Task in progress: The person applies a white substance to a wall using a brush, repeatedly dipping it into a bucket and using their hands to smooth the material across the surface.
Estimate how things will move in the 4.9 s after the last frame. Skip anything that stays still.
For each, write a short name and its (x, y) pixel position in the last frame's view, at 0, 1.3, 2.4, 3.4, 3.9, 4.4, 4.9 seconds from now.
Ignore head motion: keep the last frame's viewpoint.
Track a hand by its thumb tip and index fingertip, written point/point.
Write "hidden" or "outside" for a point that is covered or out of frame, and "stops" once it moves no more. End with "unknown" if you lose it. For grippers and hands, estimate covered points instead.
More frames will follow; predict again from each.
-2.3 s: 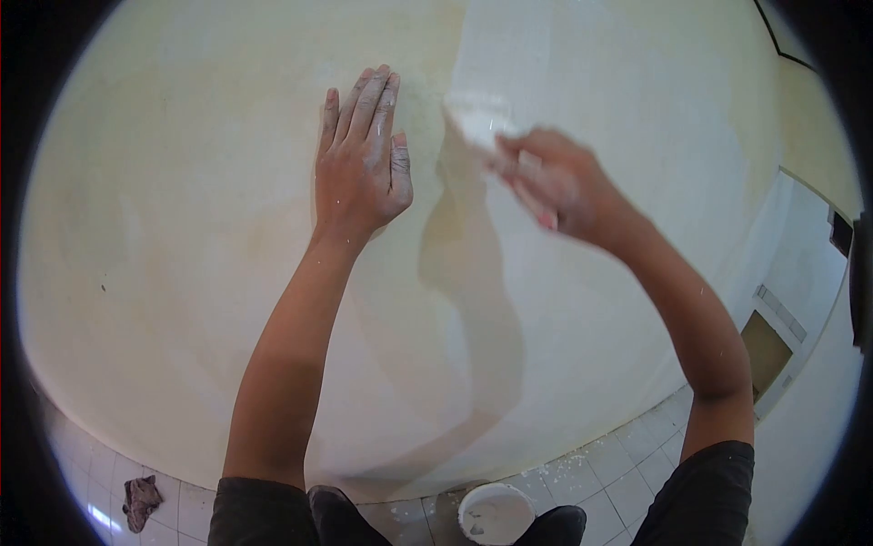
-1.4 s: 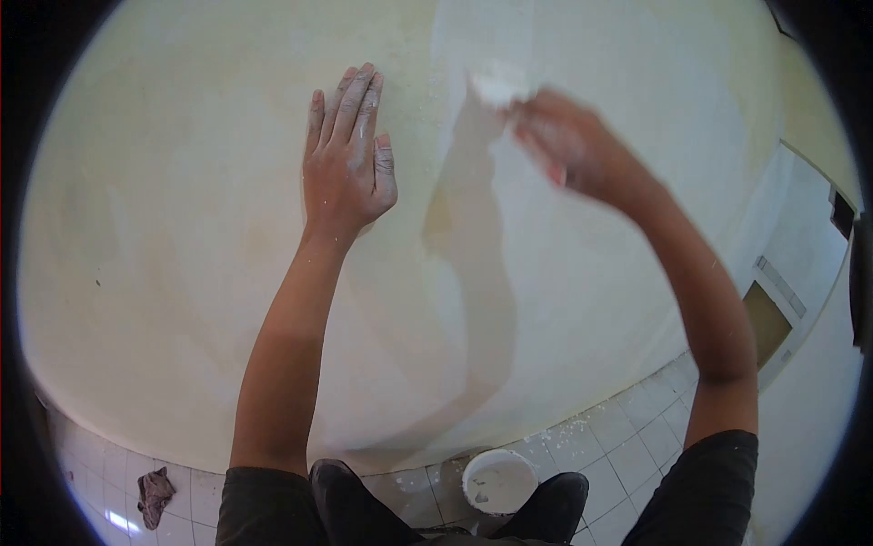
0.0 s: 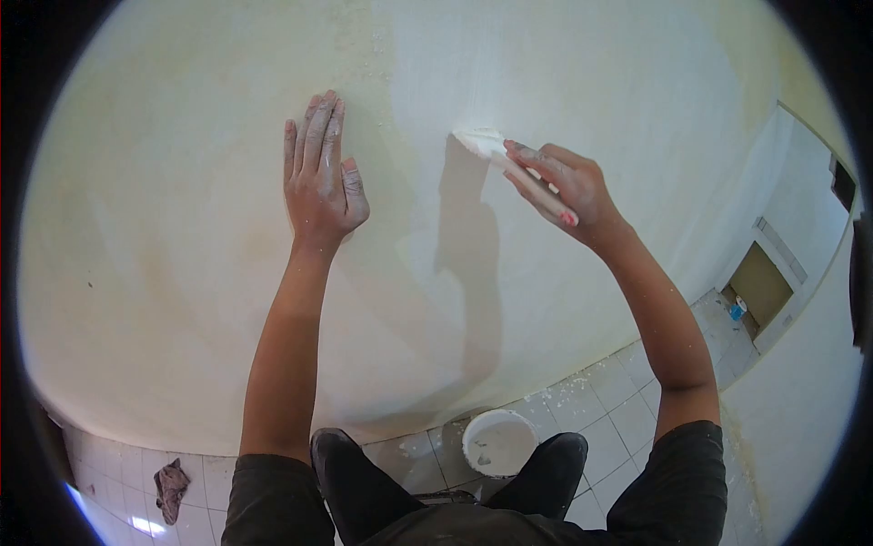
white paint brush: (507, 164) (509, 27) outside outside (379, 233) (386, 27) (419, 236)
left hand: (342, 154)/(343, 100) (308, 25)/outside (306, 34)/outside (260, 156)/(266, 100) (258, 151)/(260, 101) (276, 152)/(278, 106) (288, 155)/(291, 113)
right hand: (519, 179)/(509, 149) (516, 35)/(498, 29) outside outside (398, 260)/(369, 242) (373, 37)/(362, 42) (438, 260)/(412, 243)

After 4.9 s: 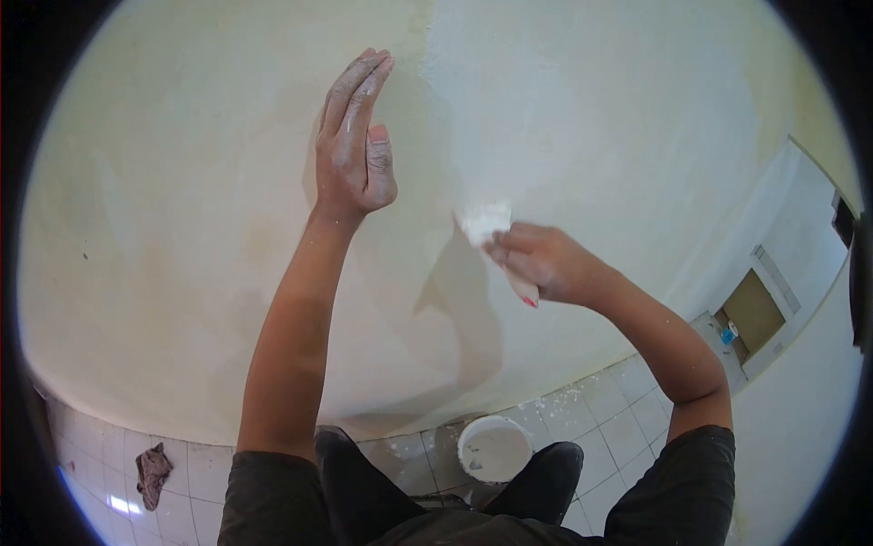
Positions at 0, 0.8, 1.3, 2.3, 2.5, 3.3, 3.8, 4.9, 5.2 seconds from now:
white paint brush: (496, 243) (527, 213) (472, 374) (516, 342) (566, 260) (558, 290) (545, 283) (484, 356) (478, 341)
left hand: (380, 116)/(391, 62) (370, 204)/(375, 151) (477, 411)/(482, 436) (489, 429)/(481, 433) (494, 427)/(488, 430) (493, 422)/(494, 413) (491, 418)/(489, 386) (484, 417)/(471, 374) (477, 420)/(460, 378)
right hand: (513, 273)/(489, 251) (529, 243)/(519, 214) (473, 400)/(466, 379) (523, 354)/(507, 371) (566, 270)/(549, 294) (561, 287)/(556, 306) (543, 292)/(530, 318) (487, 362)/(480, 387) (478, 334)/(474, 356)

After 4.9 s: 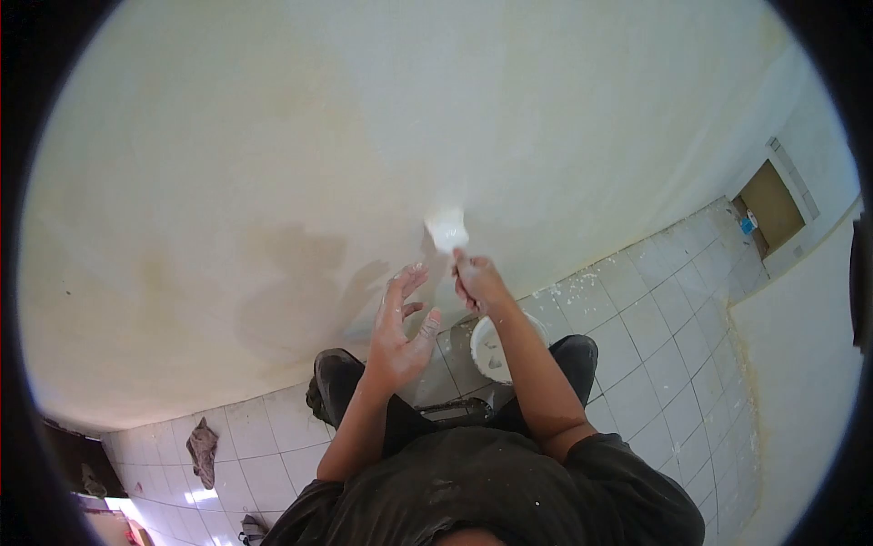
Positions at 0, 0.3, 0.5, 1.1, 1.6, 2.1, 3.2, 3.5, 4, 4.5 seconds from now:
white paint brush: (452, 242) (430, 224) (414, 142) (418, 277) outside (397, 255) (372, 167) (350, 148) (383, 203) (332, 79)
left hand: (438, 313)/(415, 263) (425, 318)/(398, 270) (404, 322)/(376, 271) (381, 325)/(353, 278) (376, 332)/(346, 281) (373, 334)/(346, 287) (387, 336)/(368, 293) (384, 339)/(368, 296) (374, 336)/(358, 292) (374, 338)/(358, 294)
right hand: (457, 248)/(453, 277) (429, 216)/(429, 242) (420, 143)/(416, 189) (418, 286)/(418, 311) (356, 11)/(346, 73) (398, 271)/(400, 297) (384, 193)/(380, 203) (348, 176)/(351, 195) (392, 209)/(387, 234) (343, 93)/(342, 139)

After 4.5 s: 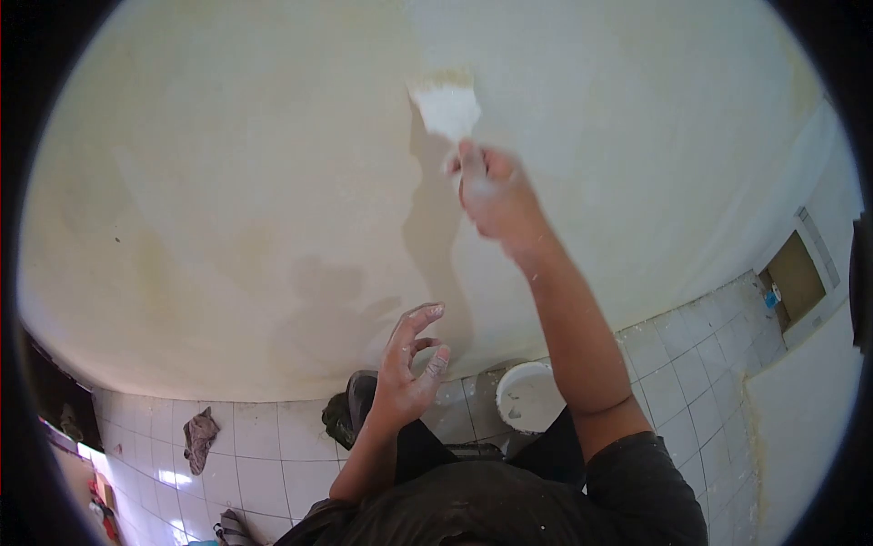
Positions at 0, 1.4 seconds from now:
white paint brush: (454, 128) (466, 286)
left hand: (445, 350)/(438, 310) (465, 356)/(461, 320)
right hand: (462, 143)/(452, 179) (466, 300)/(461, 318)

